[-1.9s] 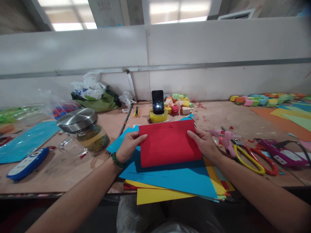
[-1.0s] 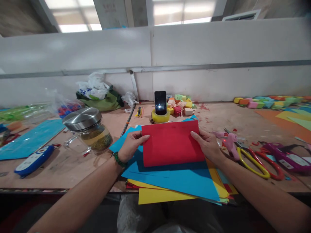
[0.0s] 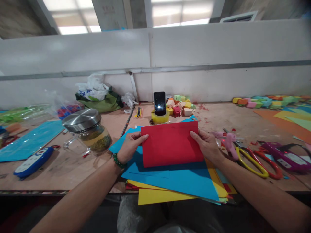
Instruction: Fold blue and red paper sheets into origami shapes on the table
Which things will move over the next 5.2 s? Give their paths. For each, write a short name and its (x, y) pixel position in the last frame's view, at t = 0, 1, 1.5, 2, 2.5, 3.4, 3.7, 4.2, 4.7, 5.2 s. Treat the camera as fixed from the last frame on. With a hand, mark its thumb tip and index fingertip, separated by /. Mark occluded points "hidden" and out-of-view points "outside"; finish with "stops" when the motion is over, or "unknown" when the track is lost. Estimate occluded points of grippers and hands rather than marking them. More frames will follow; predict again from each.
left hand: (151, 135)/(149, 138) (150, 135)/(149, 138) (149, 134)/(147, 140) (149, 135)/(146, 139) (148, 134)/(143, 142) (149, 134)/(148, 135) (149, 135)/(147, 138) (149, 135)/(146, 137) stops
right hand: (190, 133)/(187, 135) (191, 132)/(189, 135) (192, 132)/(190, 135) (191, 132)/(191, 136) (192, 132)/(193, 139) (192, 132)/(189, 134) (191, 132)/(190, 135) (190, 132)/(190, 132) stops

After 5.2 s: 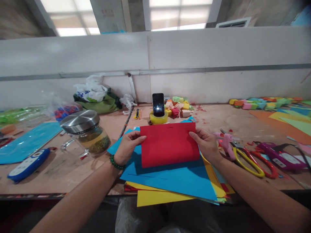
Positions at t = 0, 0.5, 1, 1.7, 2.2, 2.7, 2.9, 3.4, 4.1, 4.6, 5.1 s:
red paper sheet: (170, 146) (169, 145) (169, 146) (169, 155) (170, 159) stops
left hand: (148, 137)/(144, 136) (148, 137)/(144, 136) (148, 137)/(143, 132) (148, 146)/(148, 131) (153, 151)/(160, 154) (175, 164)/(172, 151) (174, 164)/(174, 149) (173, 161)/(175, 150) (184, 202)/(175, 173) (182, 209)/(175, 178) (183, 210)/(176, 177)
right hand: (189, 133)/(188, 133) (189, 133)/(188, 133) (188, 133)/(186, 130) (183, 142)/(181, 135) (183, 146)/(182, 134) (183, 146)/(181, 134) (184, 150)/(181, 148) (184, 176)/(181, 176) (190, 172)/(181, 170) (188, 181)/(179, 179) (186, 184)/(183, 185)

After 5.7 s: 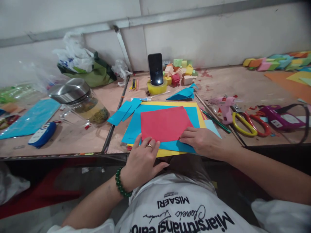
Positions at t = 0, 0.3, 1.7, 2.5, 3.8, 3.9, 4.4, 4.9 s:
red paper sheet: (166, 124) (165, 124) (165, 125) (162, 118) (167, 123) stops
left hand: (167, 160)/(161, 143) (162, 157)/(157, 144) (150, 119)/(144, 110) (147, 108)/(142, 107) (160, 137)/(168, 136) stops
right hand: (187, 141)/(180, 143) (190, 139)/(180, 143) (178, 117)/(181, 109) (179, 103)/(183, 101) (180, 110)/(179, 100) (180, 110)/(176, 102) (176, 140)/(175, 140) (180, 141)/(179, 141)

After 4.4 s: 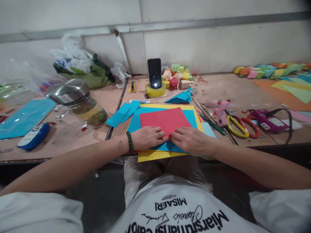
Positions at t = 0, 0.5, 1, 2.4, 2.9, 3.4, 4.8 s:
left hand: (161, 140)/(166, 139) (160, 140)/(167, 140) (158, 142)/(167, 141) (146, 153)/(156, 144) (141, 155)/(152, 145) (141, 152)/(152, 143) (136, 151)/(146, 148)
right hand: (175, 142)/(174, 142) (179, 143)/(178, 143) (195, 140)/(190, 141) (175, 146)/(171, 145) (202, 138)/(192, 138) (197, 138)/(187, 138) (201, 137)/(190, 139)

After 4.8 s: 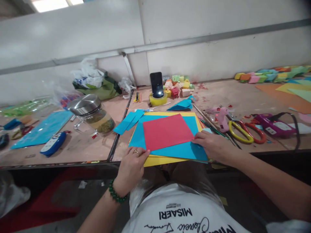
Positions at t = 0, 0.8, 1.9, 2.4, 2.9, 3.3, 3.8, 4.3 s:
red paper sheet: (167, 132) (169, 133) (168, 125) (167, 124) (165, 123) (159, 121) (159, 120) (151, 131)
left hand: (141, 156)/(150, 153) (156, 131)/(155, 118) (153, 119)/(150, 112) (149, 113)/(146, 120) (145, 112)/(145, 114) (145, 111)/(146, 109) (141, 109)/(143, 107) (128, 114)/(126, 112)
right hand: (203, 143)/(193, 145) (176, 126)/(173, 113) (180, 112)/(180, 107) (180, 111)/(182, 105) (183, 108)/(184, 108) (179, 121)/(178, 115) (178, 125)/(176, 122) (200, 94)/(197, 91)

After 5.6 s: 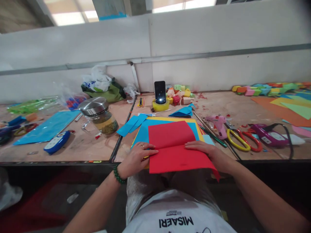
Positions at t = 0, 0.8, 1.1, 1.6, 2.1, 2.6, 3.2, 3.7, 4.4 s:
red paper sheet: (175, 146) (175, 140) (173, 138) (172, 138) (171, 137) (171, 138) (171, 137) (172, 135) (170, 125)
left hand: (150, 155)/(159, 152) (158, 149)/(160, 149) (155, 140)/(151, 146) (156, 144)/(153, 127) (156, 143)/(155, 129) (156, 141)/(153, 125) (157, 140)/(156, 124) (156, 141)/(155, 130) (155, 119)/(153, 120)
right hand: (193, 158)/(184, 149) (192, 147)/(189, 149) (187, 140)/(193, 139) (186, 137)/(184, 126) (183, 134)/(183, 127) (182, 132)/(182, 121) (181, 131)/(183, 126) (181, 129)/(184, 123) (183, 116)/(185, 113)

